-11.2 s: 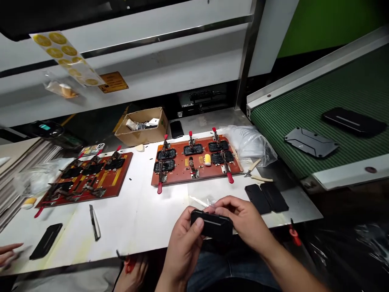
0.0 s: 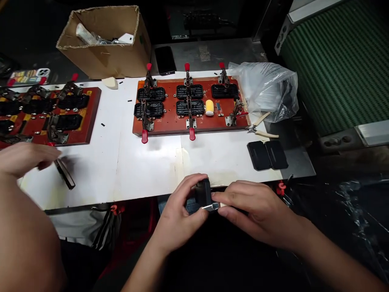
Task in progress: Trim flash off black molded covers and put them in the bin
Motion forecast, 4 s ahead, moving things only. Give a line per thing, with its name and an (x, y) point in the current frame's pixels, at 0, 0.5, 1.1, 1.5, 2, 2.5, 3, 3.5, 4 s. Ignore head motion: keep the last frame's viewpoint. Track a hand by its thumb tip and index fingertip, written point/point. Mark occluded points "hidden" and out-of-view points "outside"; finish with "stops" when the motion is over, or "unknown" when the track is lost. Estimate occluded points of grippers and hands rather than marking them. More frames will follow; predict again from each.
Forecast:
black molded cover: (204, 193) (213, 206) (218, 203) (217, 192) (218, 174) (211, 181) (211, 184) (212, 188) (218, 193)
silver utility knife: (215, 207) (233, 176) (242, 174) (239, 186) (249, 169) (233, 184) (229, 191) (228, 189) (236, 169)
left hand: (205, 207)/(208, 178) (215, 218)/(221, 188) (221, 216)/(223, 186) (214, 193)/(198, 162) (212, 192)/(208, 158) (211, 194)/(214, 165) (210, 198)/(215, 168) (211, 200)/(218, 172) (220, 208)/(226, 178)
right hand: (223, 211)/(211, 200) (235, 180)/(224, 172) (222, 175)/(233, 184) (217, 213)/(224, 193) (225, 175)/(233, 180) (237, 191)/(222, 179) (234, 197)/(218, 186) (233, 192)/(219, 184) (220, 179)/(225, 176)

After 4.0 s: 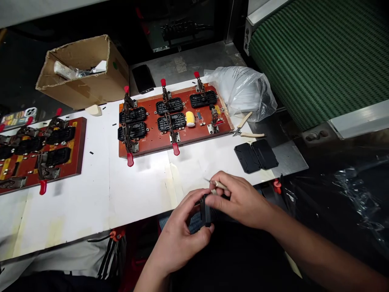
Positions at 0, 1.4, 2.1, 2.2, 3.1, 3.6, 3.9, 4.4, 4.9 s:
black molded cover: (205, 211) (174, 187) (175, 186) (175, 186) (177, 187) (174, 185) (174, 189) stops
silver utility knife: (218, 185) (160, 180) stops
yellow sponge: (190, 118) (184, 188) (185, 193) (185, 191) (191, 192) (180, 173) (179, 177) (183, 175) (183, 172)
left hand: (209, 226)/(211, 194) (181, 198)/(171, 177) (182, 198)/(173, 177) (181, 197)/(172, 177) (182, 197)/(172, 176) (181, 196)/(171, 176) (181, 200)/(174, 179) stops
right hand: (206, 196)/(212, 190) (182, 192)/(174, 185) (184, 192)/(171, 190) (185, 194)/(172, 192) (185, 187)/(176, 184) (183, 183)/(176, 179) (182, 187)/(173, 184) (179, 182)/(176, 178) (180, 181)/(179, 176)

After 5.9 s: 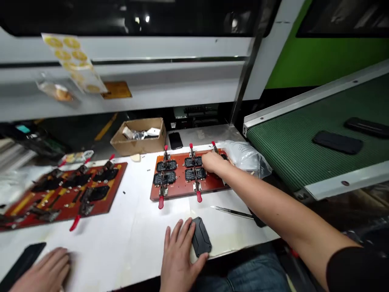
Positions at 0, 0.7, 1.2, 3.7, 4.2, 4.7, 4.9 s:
black molded cover: (201, 237) (200, 277) outside hidden hidden hidden (229, 219)
yellow sponge: (209, 199) (208, 163) stops
red air blow gun: (292, 243) (292, 243) outside (293, 245) stops
small clear plastic sleeve: hidden hidden hidden hidden (242, 154) (254, 179) (238, 206)
right hand: (200, 165)/(204, 162) (288, 249)/(286, 243) outside/(295, 285) (241, 152)/(242, 152) (236, 148)/(239, 148) (251, 187)/(248, 190) (238, 216)/(236, 218)

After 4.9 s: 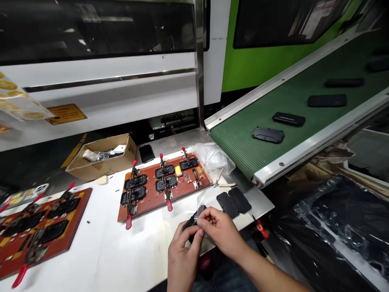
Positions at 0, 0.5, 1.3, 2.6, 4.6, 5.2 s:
black molded cover: (194, 222) (187, 224) (190, 247) (198, 226) hidden hidden
black molded cover: (227, 204) (227, 204) (227, 204) (227, 204) (230, 204) (209, 226)
small clear plastic sleeve: (200, 208) (196, 215) (192, 209) (194, 225) hidden hidden
left hand: (202, 228)/(202, 225) (193, 230)/(195, 234) (182, 249)/(173, 239) (189, 240)/(192, 231) (235, 212)/(228, 190) (207, 219)/(204, 217)
right hand: (198, 218)/(199, 220) (197, 221)/(198, 221) (202, 212)/(199, 216) (199, 236)/(193, 230) unknown

